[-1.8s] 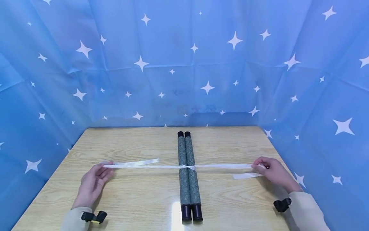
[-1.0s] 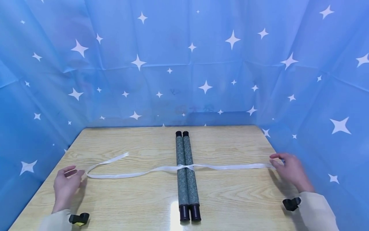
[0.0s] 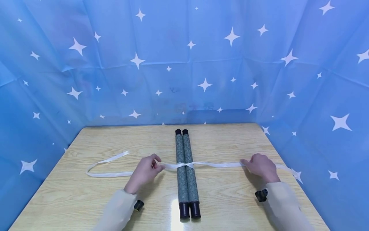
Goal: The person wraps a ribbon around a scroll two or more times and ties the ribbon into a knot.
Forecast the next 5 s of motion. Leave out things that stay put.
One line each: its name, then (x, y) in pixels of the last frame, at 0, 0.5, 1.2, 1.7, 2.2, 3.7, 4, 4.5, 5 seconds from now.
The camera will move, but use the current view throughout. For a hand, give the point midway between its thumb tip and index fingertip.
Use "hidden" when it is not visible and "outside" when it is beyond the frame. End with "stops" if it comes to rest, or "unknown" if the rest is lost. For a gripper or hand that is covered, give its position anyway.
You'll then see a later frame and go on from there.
left hand: (167, 165) (170, 171) (175, 162) (182, 159) (190, 155) (189, 154) stops
right hand: (252, 166) (251, 168) (249, 164) (239, 149) (226, 141) (190, 145) (194, 144) (189, 156) (189, 157)

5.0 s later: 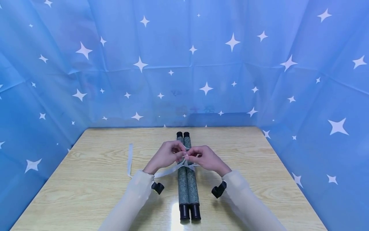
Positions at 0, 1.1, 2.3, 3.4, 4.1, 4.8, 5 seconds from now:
left hand: (190, 154) (187, 145) (174, 150) (192, 161) (192, 181) (189, 155) (189, 155)

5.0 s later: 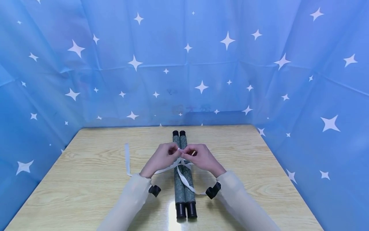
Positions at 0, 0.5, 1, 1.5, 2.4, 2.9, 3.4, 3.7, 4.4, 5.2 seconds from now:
white ribbon: (180, 162) (181, 162) (180, 162) (180, 162) (182, 165) (182, 165) (182, 166) (186, 167) (188, 168) (188, 163)
left hand: (185, 154) (185, 151) (181, 150) (180, 151) (169, 158) (168, 165) (175, 159) (188, 166) (191, 168) (190, 163)
right hand: (185, 155) (186, 154) (194, 187) (204, 185) (234, 174) (239, 182) (226, 166) (210, 160) (190, 157) (191, 158)

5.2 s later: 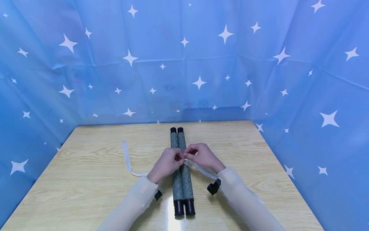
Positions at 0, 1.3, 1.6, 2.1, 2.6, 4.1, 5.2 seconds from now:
left hand: (188, 160) (186, 157) (183, 157) (180, 165) (175, 161) (164, 156) (164, 156)
right hand: (189, 155) (189, 158) (191, 156) (193, 156) (199, 153) (214, 155) (213, 152)

